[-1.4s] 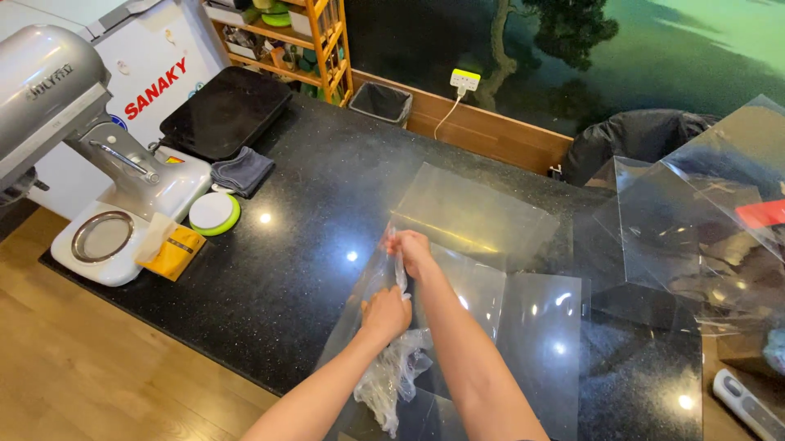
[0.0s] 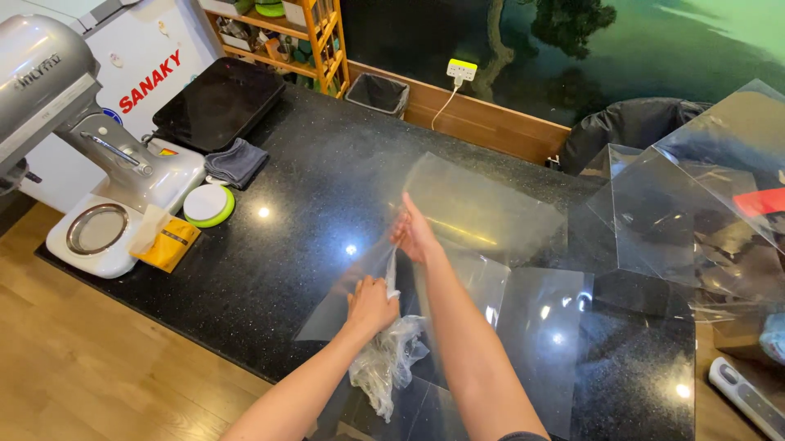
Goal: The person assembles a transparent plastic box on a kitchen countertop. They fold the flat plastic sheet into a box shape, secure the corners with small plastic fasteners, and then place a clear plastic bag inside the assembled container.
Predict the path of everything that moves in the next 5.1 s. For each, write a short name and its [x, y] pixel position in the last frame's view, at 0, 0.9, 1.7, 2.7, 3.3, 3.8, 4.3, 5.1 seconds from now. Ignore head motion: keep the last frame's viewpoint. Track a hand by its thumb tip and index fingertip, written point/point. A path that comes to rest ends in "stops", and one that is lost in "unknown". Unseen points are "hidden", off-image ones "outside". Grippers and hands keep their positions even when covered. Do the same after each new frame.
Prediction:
transparent plastic box sheet: [454, 306] [457, 302] [457, 304] [433, 294] [433, 297] [425, 296] [408, 305] [419, 302]
crumpled thin plastic film: [386, 353] [387, 345] [376, 326] [365, 332] [338, 360] [282, 389] [261, 371] [301, 322]
left hand: [391, 300]/[383, 293] [389, 307]/[378, 298] [381, 292]/[371, 283] [353, 252]/[354, 243] [308, 353]/[314, 361] [232, 383]/[238, 392] [238, 318]/[252, 324] [311, 355]/[317, 350]
right hand: [406, 194]/[402, 220] [407, 199]/[404, 207] [416, 188]/[416, 195] [367, 261]/[373, 252] [327, 236]/[371, 242] [322, 240]/[369, 240] [303, 302]/[310, 275] [306, 282]/[313, 273]

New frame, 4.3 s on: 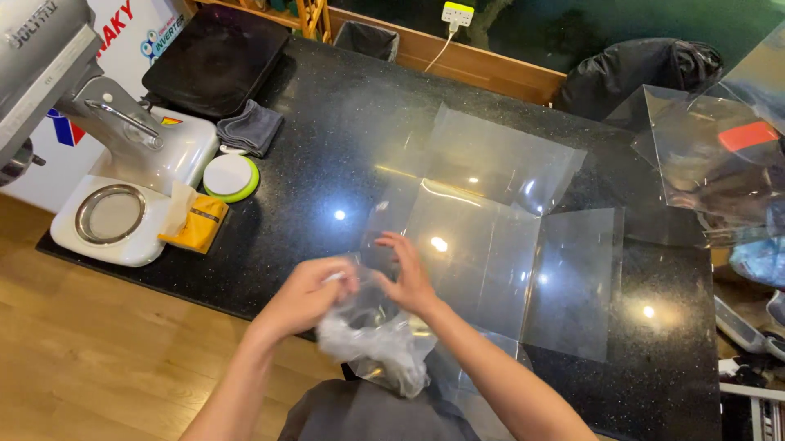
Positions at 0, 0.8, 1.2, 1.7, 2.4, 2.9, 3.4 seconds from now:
crumpled thin plastic film: [372, 341] [374, 290] [382, 277] [436, 291] [474, 307] [487, 347] hidden
left hand: [336, 292]/[352, 296] [412, 319]/[415, 314] [403, 312]/[407, 308] [419, 331]/[415, 257] [458, 310]/[477, 304] [491, 346]/[485, 316] [512, 325]/[518, 293]
right hand: [375, 270]/[379, 242] [360, 250]/[362, 241] [377, 231]/[375, 233] [413, 253]/[411, 253] [460, 336]/[459, 317] [507, 353]/[479, 338] [487, 318]/[474, 302]

